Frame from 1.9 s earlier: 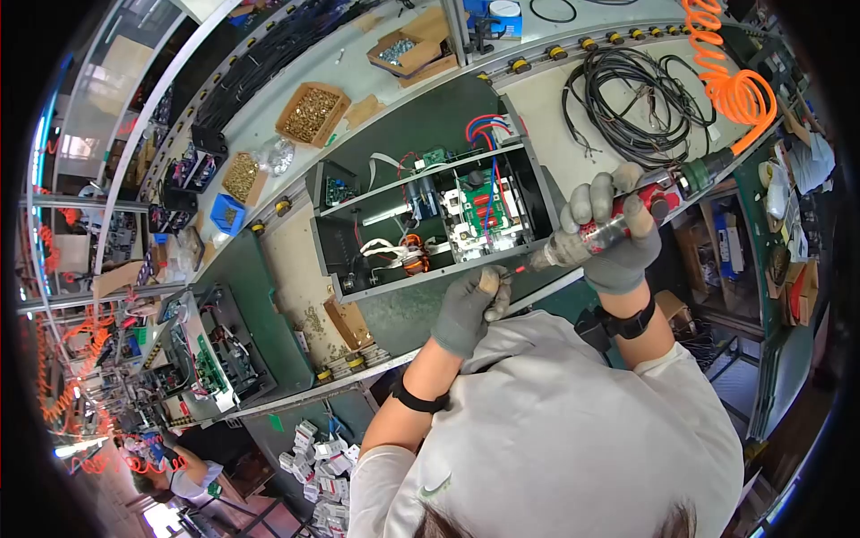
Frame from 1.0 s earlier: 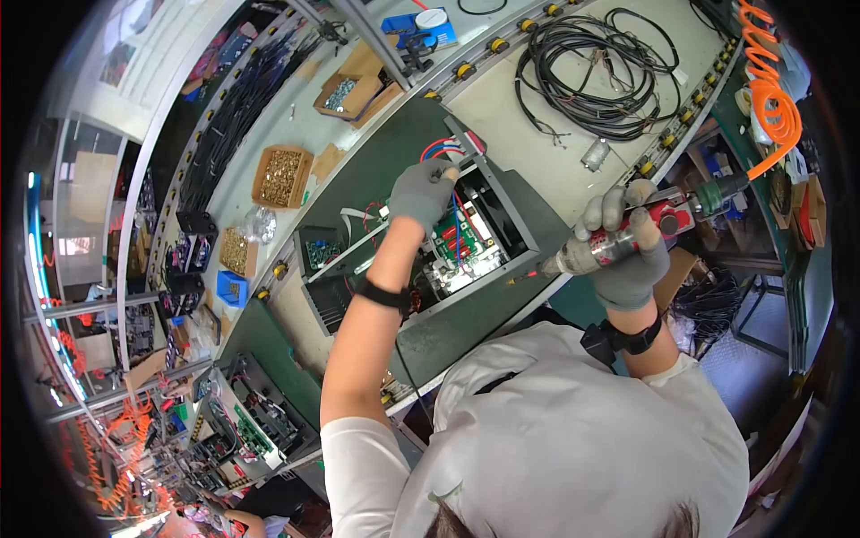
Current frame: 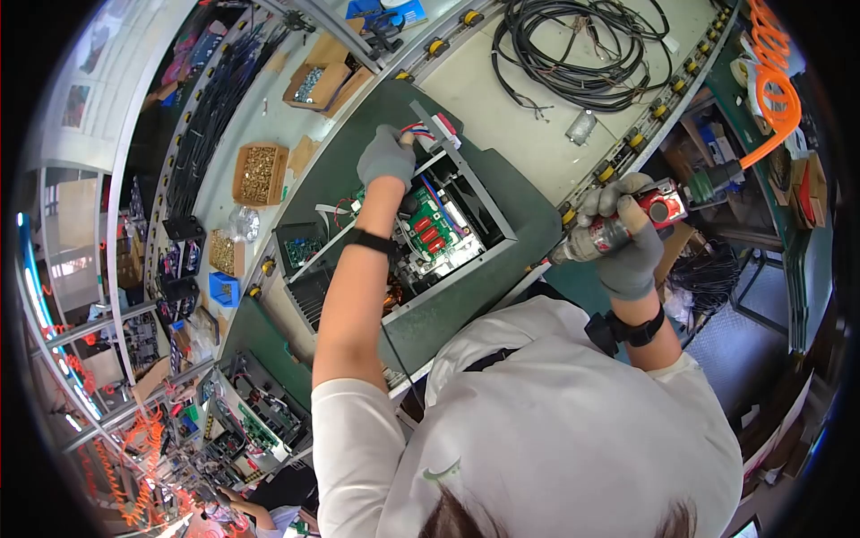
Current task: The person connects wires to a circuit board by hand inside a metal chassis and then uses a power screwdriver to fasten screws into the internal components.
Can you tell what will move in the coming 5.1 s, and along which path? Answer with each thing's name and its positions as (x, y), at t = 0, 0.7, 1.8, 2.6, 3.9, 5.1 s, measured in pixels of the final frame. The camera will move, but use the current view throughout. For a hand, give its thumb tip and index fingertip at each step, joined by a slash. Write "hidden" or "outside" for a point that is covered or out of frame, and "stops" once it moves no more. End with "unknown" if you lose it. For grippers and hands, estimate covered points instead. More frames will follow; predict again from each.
red and grey pneumatic screwdriver: (622, 227) (598, 228) (573, 233) (558, 223) (411, 210) (377, 230)
blue wire: (426, 183) (422, 182) (420, 197) (404, 194) hidden (371, 181)
left hand: (411, 139)/(400, 145) (441, 205)/(422, 208) (428, 207)/(429, 227) (418, 188)/(422, 204) (404, 212)/(391, 207) (385, 211)/(378, 200)
right hand: (626, 207)/(622, 188) (596, 208)/(595, 190) (567, 207)/(566, 191) (550, 198)/(550, 181) (385, 213)/(385, 201) (361, 244)/(351, 228)

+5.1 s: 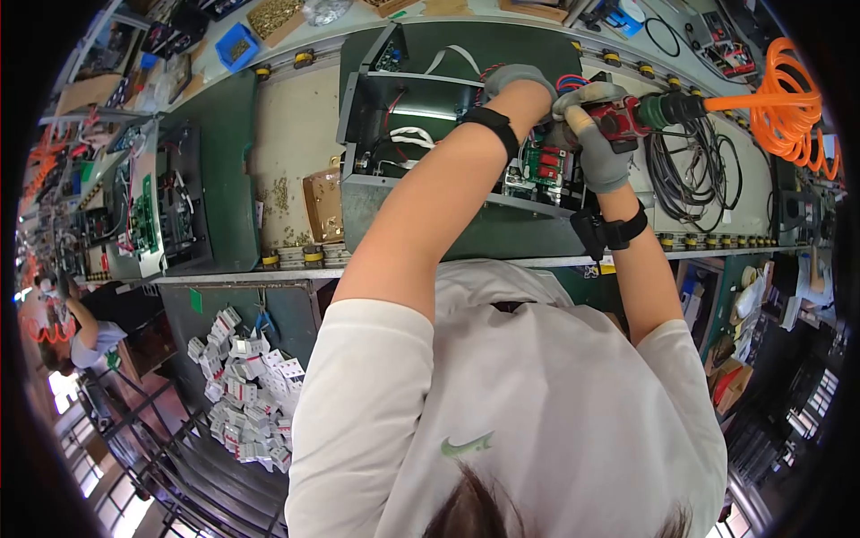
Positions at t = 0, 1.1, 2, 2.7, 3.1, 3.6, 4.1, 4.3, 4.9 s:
red and grey pneumatic screwdriver: (602, 122) (693, 166) (716, 258) (721, 273) (710, 286) (701, 273) (700, 227) (685, 189) (654, 169)
blue wire: (564, 83) hidden (548, 113) stops
left hand: (539, 110)/(531, 97) (547, 87)/(558, 78) (599, 194)/(596, 215) (585, 148)/(567, 137) (574, 130)/(558, 131) (584, 150)/(579, 154) (569, 135)/(551, 139) stops
right hand: (567, 114)/(579, 96) (684, 143)/(688, 130) (722, 248)/(730, 230) (730, 266)/(736, 251) (717, 276)/(722, 263) (710, 262)/(713, 250) (685, 207)/(704, 198) (682, 167)/(686, 165) (634, 151)/(645, 143)

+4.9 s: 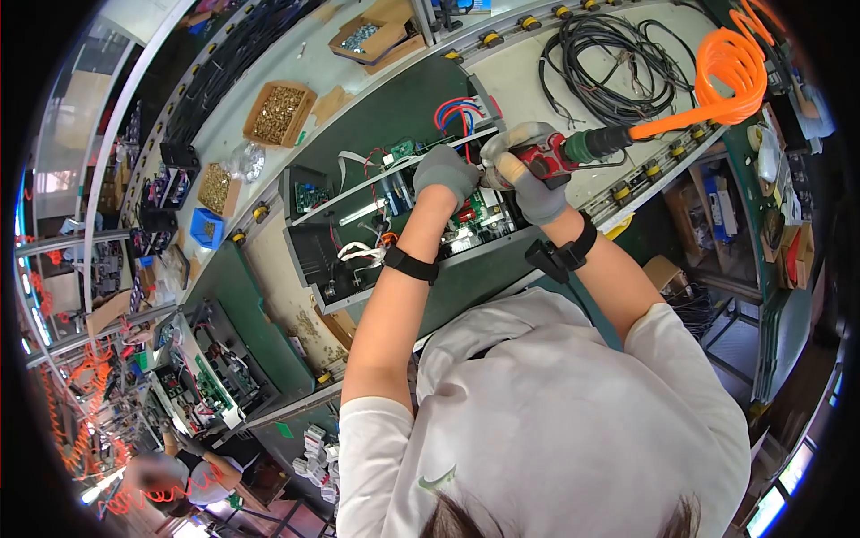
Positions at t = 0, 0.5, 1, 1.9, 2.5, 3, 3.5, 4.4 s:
red and grey pneumatic screwdriver: (531, 161) (500, 143) (488, 147) (646, 253) (633, 247) (577, 289) (546, 277) (532, 266)
left hand: (472, 169)/(458, 173) (469, 169)/(456, 169) (453, 191)/(454, 184) (702, 534)/(700, 505) (473, 317)/(475, 294) (440, 298)/(447, 295) (430, 287)/(428, 273) (421, 277)/(440, 269)
right hand: (499, 161)/(504, 144) (462, 160)/(471, 144) (454, 162)/(453, 142) (641, 241)/(643, 220) (631, 238)/(629, 214) (581, 277)/(579, 242) (551, 264)/(546, 227) (539, 248)/(529, 219)

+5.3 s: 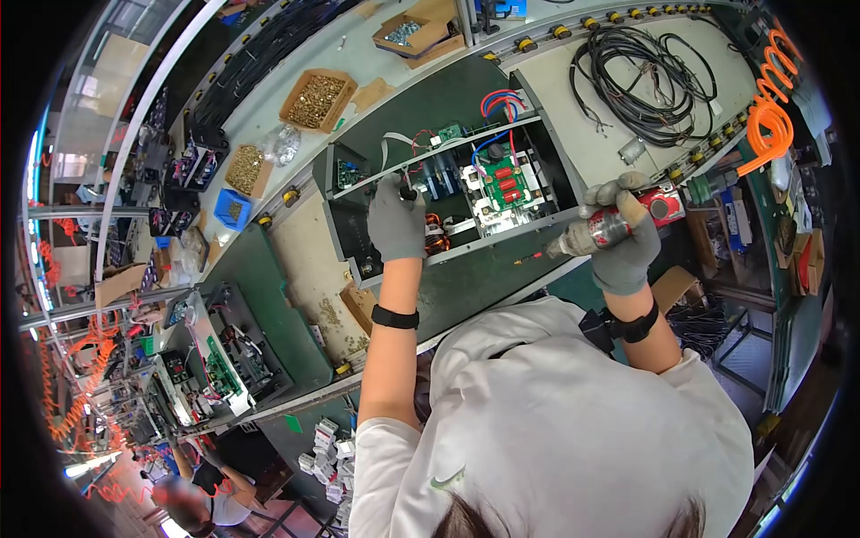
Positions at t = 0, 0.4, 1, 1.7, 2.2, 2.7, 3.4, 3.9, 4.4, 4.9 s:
red and grey pneumatic screwdriver: (623, 219) (616, 217) (523, 183) (432, 207) (473, 194) (550, 183) (542, 187) (543, 191) (542, 194) (561, 175)
thin red and black twisted wire: (407, 180) (401, 186) (401, 182) (388, 183) stops
left hand: (420, 195)/(395, 176) (402, 203)/(374, 179) (384, 201)/(360, 182) (367, 198)/(364, 175) (411, 227)/(412, 201) (460, 239)/(470, 234) (450, 239)/(455, 228) (443, 220)/(449, 214) (456, 217)/(453, 213) (461, 219)/(457, 216)
right hand: (628, 200)/(621, 179) (620, 198)/(614, 179) (506, 187)/(497, 174) (416, 220)/(418, 218) (461, 202)/(453, 197) (541, 176)/(529, 173) (532, 190)/(520, 185) (531, 191)/(523, 184) (530, 193)/(522, 189) (550, 170)/(537, 161)

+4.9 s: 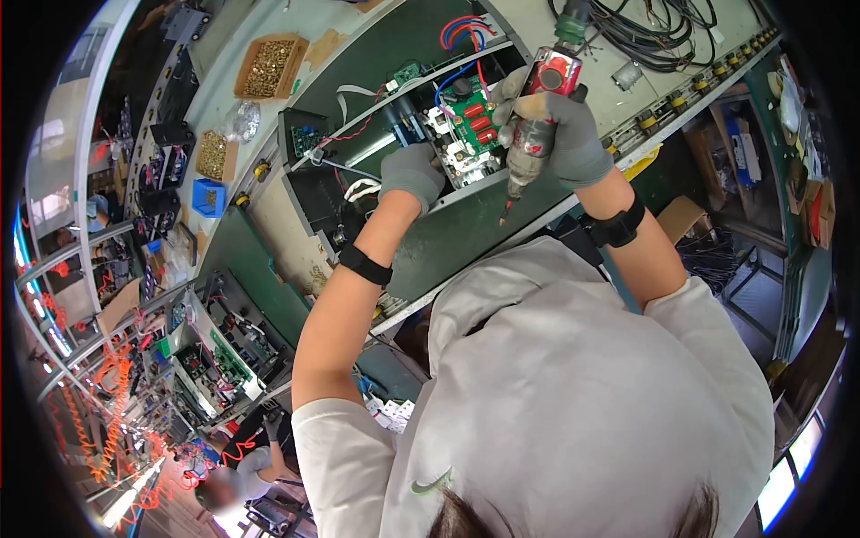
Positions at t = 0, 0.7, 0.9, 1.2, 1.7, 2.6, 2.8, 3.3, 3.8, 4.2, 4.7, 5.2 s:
red and grey pneumatic screwdriver: (542, 110) (481, 107) (479, 117) (440, 158) (403, 162) (402, 163) (389, 178) (384, 177) (392, 181) (390, 180) (391, 166) (420, 138)
white sleeved wires: (363, 188) (362, 193) (361, 194) (356, 199) (351, 197) (348, 201) (342, 203) (339, 210) (338, 211) (336, 212) (335, 212) (320, 225)
left hand: (435, 168)/(430, 165) (436, 176)/(431, 175) (433, 178)/(428, 177) (426, 187)/(422, 181) (405, 168)/(393, 161) (401, 171)/(394, 165) (383, 164)/(383, 165) (404, 206)/(408, 207) (401, 209)/(405, 206) (406, 200)/(406, 194) (399, 182)/(394, 187) (369, 213)/(371, 196)
right hand: (527, 106)/(509, 95) (453, 110)/(453, 88) (445, 131)/(445, 110) (416, 179)/(410, 161) (383, 183)/(374, 168) (377, 179)/(364, 162) (370, 189)/(357, 175) (364, 184)/(351, 169) (376, 190)/(362, 176) (373, 190)/(360, 176) (369, 182)/(357, 161) (398, 143)/(380, 98)

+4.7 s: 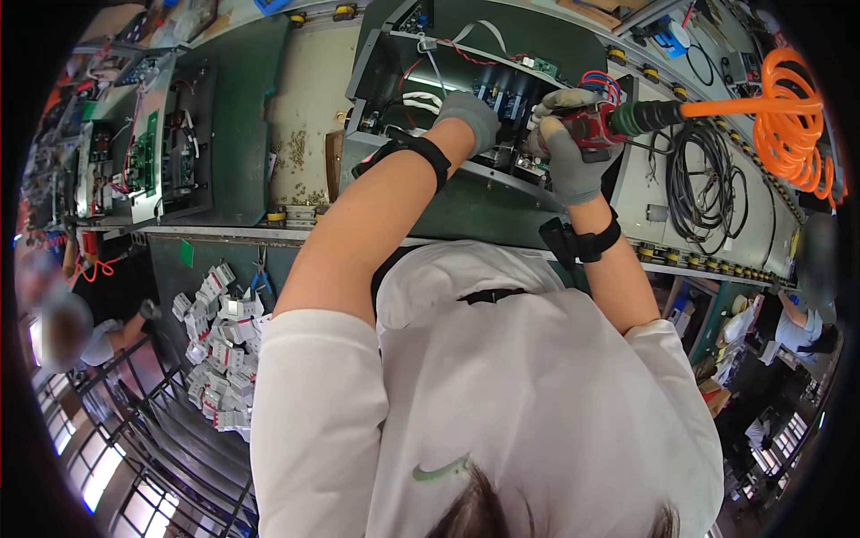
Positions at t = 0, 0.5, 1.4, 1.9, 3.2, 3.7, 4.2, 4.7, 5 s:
red and grey pneumatic screwdriver: (582, 130) (673, 160) (667, 154) (688, 145) (668, 143) (629, 134) (647, 165) (642, 173) (641, 173)
thin red and black twisted wire: (473, 59) (473, 59) (473, 59) (457, 64) (518, 69) stops
white sleeved wires: (422, 101) (437, 97) (437, 97) (437, 97) (511, 121) (501, 130) (500, 139) (502, 135) (430, 100)
left hand: (493, 133)/(478, 131) (478, 132)/(485, 122) (496, 129)/(502, 126) (433, 46)/(398, 47) (504, 101)/(514, 97) (479, 137)/(484, 144) (495, 128)/(488, 137) (481, 129)/(494, 137) (488, 120)/(491, 117)
right hand: (546, 119)/(562, 99) (658, 144)/(677, 117) (666, 157)/(683, 130) (699, 146)/(703, 113) (671, 135)/(667, 115) (626, 127)/(615, 113) (644, 153)/(638, 142) (644, 163)/(635, 153) (639, 164)/(632, 153)

